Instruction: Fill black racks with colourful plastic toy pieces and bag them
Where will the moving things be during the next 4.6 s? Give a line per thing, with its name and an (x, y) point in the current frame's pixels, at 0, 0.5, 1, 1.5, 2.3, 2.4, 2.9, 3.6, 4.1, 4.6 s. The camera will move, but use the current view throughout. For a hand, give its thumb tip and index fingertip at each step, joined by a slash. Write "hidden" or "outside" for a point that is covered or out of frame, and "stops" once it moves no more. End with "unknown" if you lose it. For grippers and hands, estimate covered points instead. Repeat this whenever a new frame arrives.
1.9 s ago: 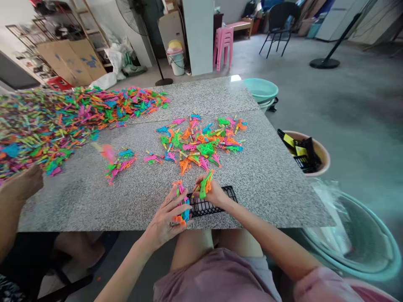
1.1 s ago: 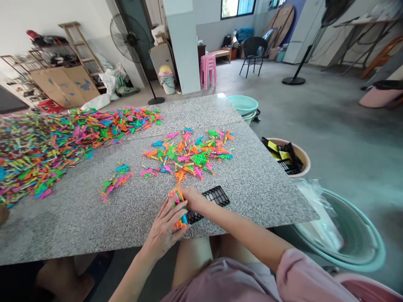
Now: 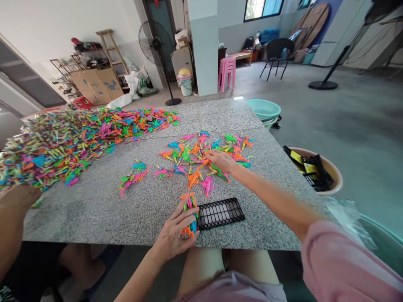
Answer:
orange and green toy guns: (207, 159) (219, 210) (198, 217) (197, 219) (198, 220) (198, 220) (197, 218) hidden hidden hidden
pink toy guns: (207, 185) (207, 185) (207, 185) (207, 185) (208, 179) (205, 179) (201, 182) (210, 196) (206, 200) (213, 203)
left hand: (193, 230)/(196, 224) (195, 230)/(197, 222) (196, 230)/(199, 213) (199, 228)/(200, 216) (196, 231)/(199, 217) (197, 230)/(200, 217) (196, 229)/(199, 216) (197, 226)/(199, 210) (197, 223)/(202, 215) (196, 222)/(200, 214)
right hand: (209, 161)/(206, 162) (208, 220)/(211, 221) (201, 227)/(200, 223) (204, 182)/(202, 184) (195, 177)/(196, 179) (197, 174)/(197, 177) (200, 177)/(196, 177) (197, 210)/(195, 205) (193, 208)/(190, 202) (226, 186)/(223, 186)

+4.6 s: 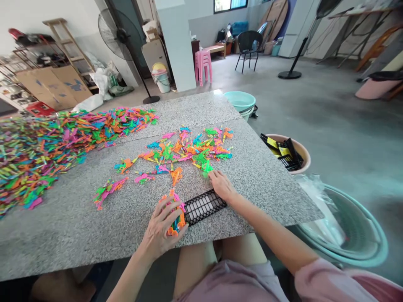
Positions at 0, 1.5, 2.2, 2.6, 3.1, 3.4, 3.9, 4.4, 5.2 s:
green toy guns: (207, 169) (195, 217) (196, 202) (190, 218) (182, 218) (176, 215) (175, 207) (173, 208) hidden
pink and green toy guns: hidden (203, 170) (203, 170) (203, 170) (203, 170) (199, 176) (185, 177) (183, 201) (173, 204)
orange toy guns: (176, 174) (176, 174) (176, 174) (176, 174) (176, 174) (176, 174) (176, 174) (176, 174) (179, 182)
left hand: (183, 222)/(185, 213) (184, 223)/(186, 214) (183, 224)/(185, 216) (184, 224)/(186, 213) (185, 222)/(188, 210) (183, 222)/(186, 212) (181, 226)/(185, 214) (182, 224)/(186, 213) (177, 228)/(181, 220)
right hand: (211, 180)/(208, 180) (196, 224)/(194, 218) (196, 216)/(200, 215) (195, 223)/(190, 219) (192, 220)/(188, 216) (206, 184)/(201, 180) (190, 178)/(186, 179) (183, 205)/(181, 204) (177, 176)/(176, 179)

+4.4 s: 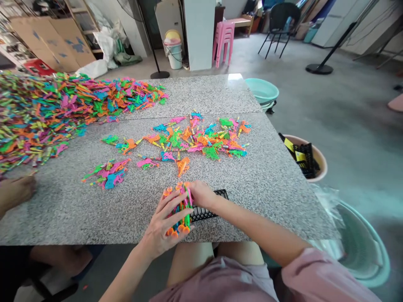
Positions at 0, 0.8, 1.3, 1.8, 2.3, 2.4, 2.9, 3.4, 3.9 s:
pink and green toy guns: (190, 197) (182, 204) (182, 214) hidden hidden hidden hidden hidden hidden
orange toy guns: (183, 165) (185, 173) (213, 187) (190, 211) (188, 222) (188, 224) (188, 223) hidden hidden
green toy guns: (210, 152) (210, 152) (210, 152) (210, 152) (210, 161) (210, 164) (212, 169) (217, 180) (189, 193)
left hand: (187, 223)/(193, 212) (181, 226)/(186, 218) (186, 225)/(188, 216) (190, 227)/(193, 208) (189, 232)/(193, 210) (190, 226)/(193, 211) stops
right hand: (187, 198)/(185, 197) (183, 167)/(181, 169) (203, 202)/(203, 197) (194, 221)/(189, 217) (206, 175)/(205, 169) (212, 171)/(207, 170) (221, 175)/(217, 164) (215, 192)/(217, 193) (189, 200)/(182, 193)

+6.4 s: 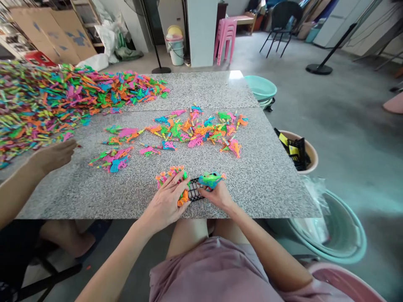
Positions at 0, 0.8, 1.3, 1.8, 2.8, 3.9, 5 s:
blue and green toy guns: (211, 180) (200, 190) (190, 189) (191, 192) (189, 193) hidden hidden
orange and green toy guns: hidden hidden (231, 144) (231, 144) (224, 151) (199, 175) hidden
pink and orange toy guns: (234, 147) (234, 147) (234, 143) (225, 135) (229, 136) (230, 132) (208, 183)
left hand: (187, 199)/(191, 181) (188, 199)/(192, 181) (191, 200)/(192, 188) (190, 201)/(192, 190) (188, 202)/(191, 191) (190, 201)/(194, 187) (190, 201)/(194, 186)
right hand: (198, 190)/(200, 191) (194, 200)/(193, 198) (227, 162)/(228, 153) (229, 142)/(223, 143) (227, 159)/(222, 158) (225, 147)/(222, 141) (197, 198)/(198, 195)

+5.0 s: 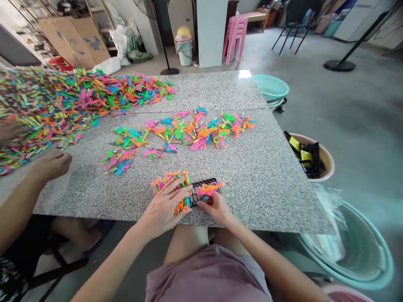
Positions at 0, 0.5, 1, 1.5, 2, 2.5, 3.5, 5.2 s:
pink and orange toy guns: (208, 190) (203, 198) (191, 199) hidden hidden hidden hidden hidden
pink and green toy guns: hidden hidden (218, 140) (220, 143) (242, 157) (244, 182) (208, 169) (189, 181)
left hand: (188, 208)/(194, 192) (188, 207)/(195, 191) (191, 201)/(197, 194) (191, 204)/(195, 193) (191, 204)/(196, 195) (190, 204)/(195, 194) (189, 206)/(194, 196) (188, 207)/(195, 202)
right hand: (197, 203)/(199, 201) (196, 204)/(196, 205) (213, 169)/(212, 160) (222, 162)/(222, 163) (246, 149)/(243, 153) (256, 194)/(258, 189) (200, 182)/(203, 181) (228, 140)/(222, 140)

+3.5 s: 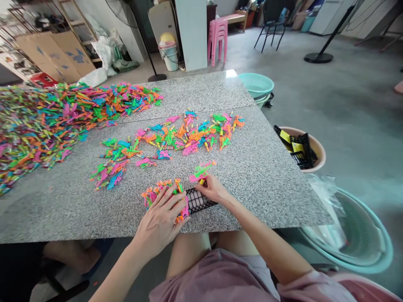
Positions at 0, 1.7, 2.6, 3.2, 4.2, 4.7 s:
pink and green toy guns: (201, 173) (182, 189) hidden hidden hidden hidden
orange and green toy guns: (224, 142) (217, 144) (206, 196) (191, 199) (196, 203) (196, 197)
left hand: (185, 214)/(189, 203) (183, 215)/(191, 209) (186, 213)/(191, 208) (184, 214)/(196, 195) (186, 213)/(195, 192) (186, 213)/(193, 188)
right hand: (195, 187)/(198, 185) (219, 141)/(213, 141) (193, 209)/(196, 206) (195, 210)/(194, 207) (192, 210)/(196, 212) (191, 210)/(196, 211)

